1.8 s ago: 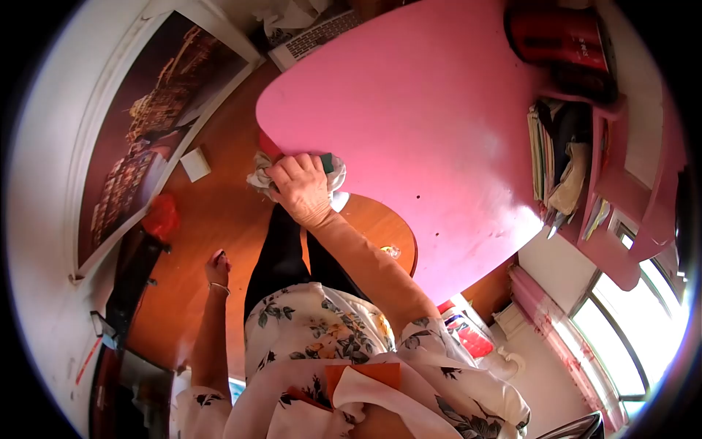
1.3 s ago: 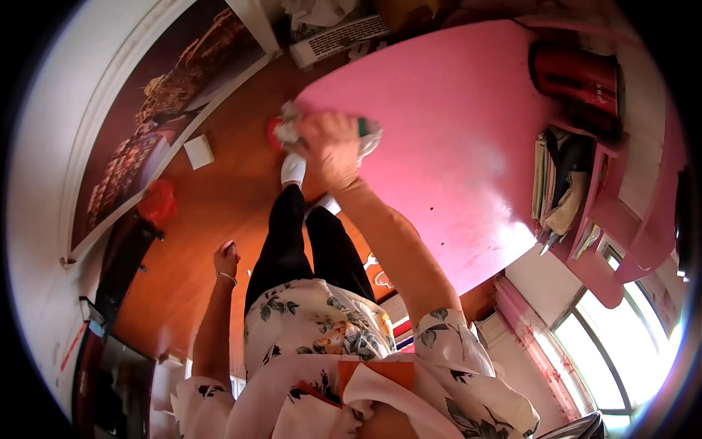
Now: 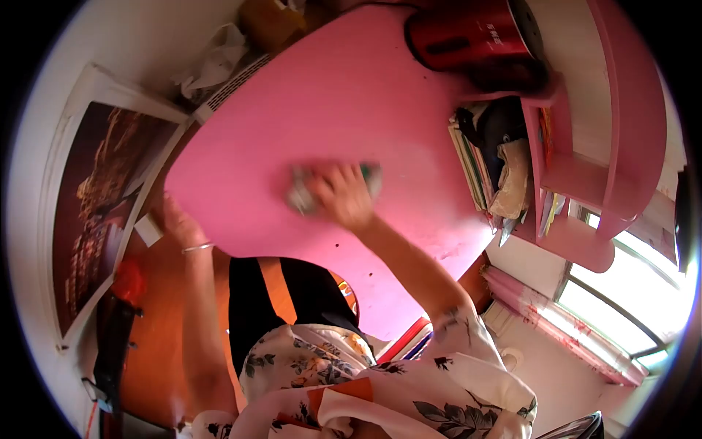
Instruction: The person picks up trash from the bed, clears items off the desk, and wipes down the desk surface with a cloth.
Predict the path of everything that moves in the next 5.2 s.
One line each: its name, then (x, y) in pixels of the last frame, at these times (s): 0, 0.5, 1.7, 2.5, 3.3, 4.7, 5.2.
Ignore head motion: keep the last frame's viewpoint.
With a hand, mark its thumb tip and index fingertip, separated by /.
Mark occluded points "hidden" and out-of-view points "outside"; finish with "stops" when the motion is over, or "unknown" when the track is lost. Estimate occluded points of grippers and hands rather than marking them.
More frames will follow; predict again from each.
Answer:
gray cleaning cloth with green patch: (327, 184) (354, 201) (415, 110) (365, 219) (385, 188) (369, 179) (390, 110)
right hand: (317, 191)/(313, 176) (340, 206)/(335, 191) (408, 113)/(420, 103) (353, 226)/(359, 214) (383, 190)/(388, 180) (366, 177)/(372, 157) (383, 118)/(390, 115)

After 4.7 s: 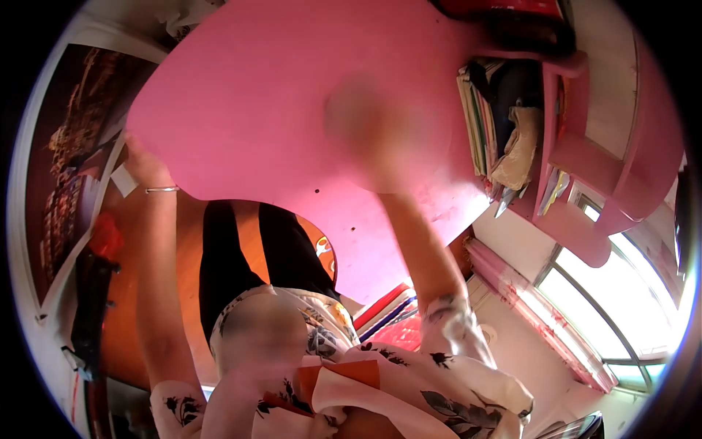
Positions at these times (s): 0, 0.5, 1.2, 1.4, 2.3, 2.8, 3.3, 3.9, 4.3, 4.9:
gray cleaning cloth with green patch: (362, 119) (395, 47) (377, 111) (385, 99) outside (230, 160) (362, 223) (419, 185) (409, 166) (403, 200)
left hand: (127, 132)/(143, 118) (128, 135)/(146, 123) (128, 132)/(147, 120) (129, 132)/(147, 119) (131, 133)/(150, 119) (135, 182)/(141, 174) (134, 187)/(127, 172) (370, 77)/(380, 69) (367, 78)/(378, 70) (360, 79)/(372, 71)
right hand: (359, 115)/(368, 94) (386, 55)/(394, 53) (373, 105)/(380, 95) (374, 105)/(383, 94) outside (223, 187)/(224, 173) (357, 218)/(365, 217) (406, 180)/(420, 180) (398, 159)/(419, 150) (394, 196)/(408, 193)

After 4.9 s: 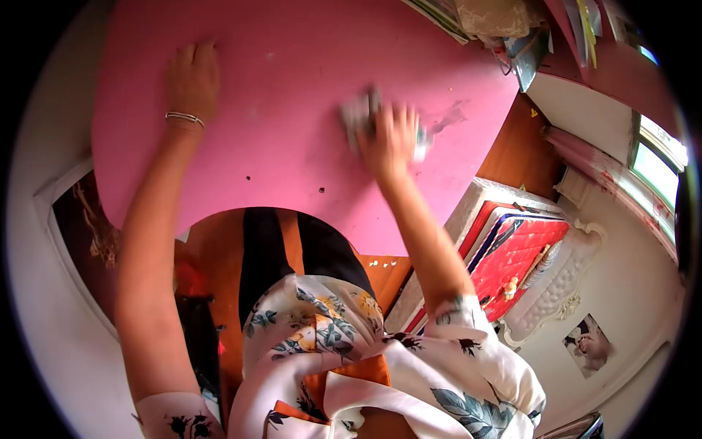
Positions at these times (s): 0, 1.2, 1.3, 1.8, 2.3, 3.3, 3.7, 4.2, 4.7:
gray cleaning cloth with green patch: (375, 124) (408, 127) (436, 74) (455, 126) (432, 148) (358, 5) (495, 104) (477, 104) (472, 97)
left hand: (213, 53)/(217, 37) (275, 1)/outside outside outside (272, 1)/outside (273, 4)/outside outside stops
right hand: (362, 125)/(376, 113) (398, 125)/(412, 122) (421, 75)/(436, 75) (449, 122)/(461, 127) (433, 147)/(441, 144) (329, 14)/outside (492, 107)/(498, 100) (467, 109)/(475, 101) (465, 105)/(468, 98)

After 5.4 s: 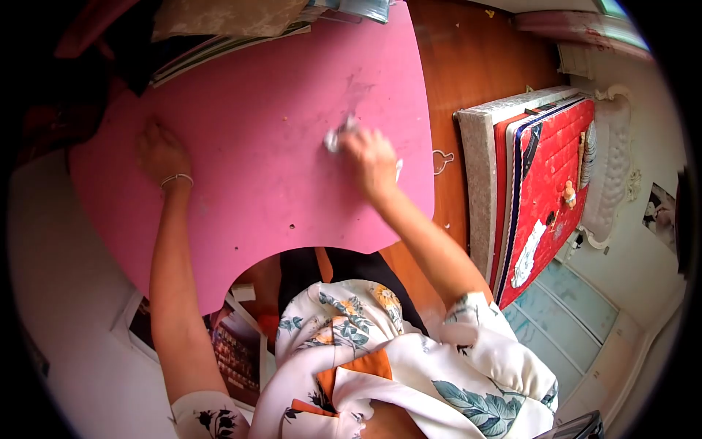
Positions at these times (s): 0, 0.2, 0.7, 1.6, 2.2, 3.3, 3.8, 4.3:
gray cleaning cloth with green patch: (352, 143) (356, 90) (318, 91) (310, 240) (228, 161) (364, 134) (361, 130) (348, 109)
right hand: (355, 135)/(348, 131) (356, 99)/(356, 96) (310, 105)/(310, 97) (307, 256)/(301, 255) (205, 204)/(204, 189) (350, 140)/(350, 132) (346, 139)/(347, 134) (334, 114)/(338, 111)

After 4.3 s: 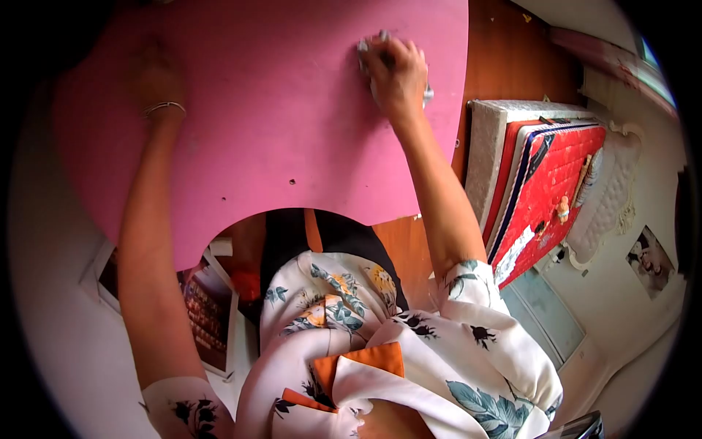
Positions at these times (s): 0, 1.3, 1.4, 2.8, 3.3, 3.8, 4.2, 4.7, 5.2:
gray cleaning cloth with green patch: (386, 64) (293, 135) (298, 123) (337, 69) (291, 38) (429, 18) (422, 123) (420, 173) (481, 75)
right hand: (369, 66)/(373, 63) (266, 145)/(251, 135) (275, 129)/(266, 126) (304, 68)/(309, 61) (248, 45)/(262, 32) (408, 7)/(424, 10) (407, 115)/(417, 112) (413, 151)/(422, 149) (517, 64)/(488, 48)

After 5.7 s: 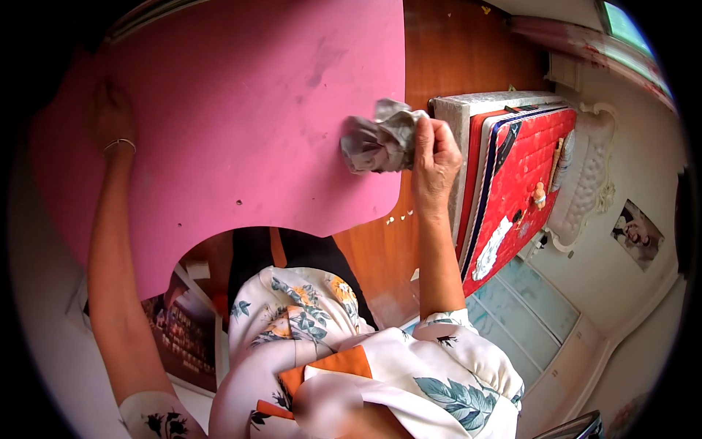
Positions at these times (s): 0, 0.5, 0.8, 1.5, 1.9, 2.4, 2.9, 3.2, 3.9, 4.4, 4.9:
gray cleaning cloth with green patch: (382, 138) (399, 108) (365, 123) (366, 130) (333, 116) (318, 109) (347, 21) (329, 168) (376, 158) (289, 87) (241, 41)
right hand: (422, 120)/(413, 126) (496, 154)/(496, 148) (395, 208)/(393, 202) (443, 160)/(440, 147) (364, 130)/(369, 104) (306, 139)/(327, 107) (332, 6)/(354, 2) (310, 158)/(317, 147) (372, 136)/(385, 127) (274, 94)/(286, 79) (215, 25)/(224, 7)

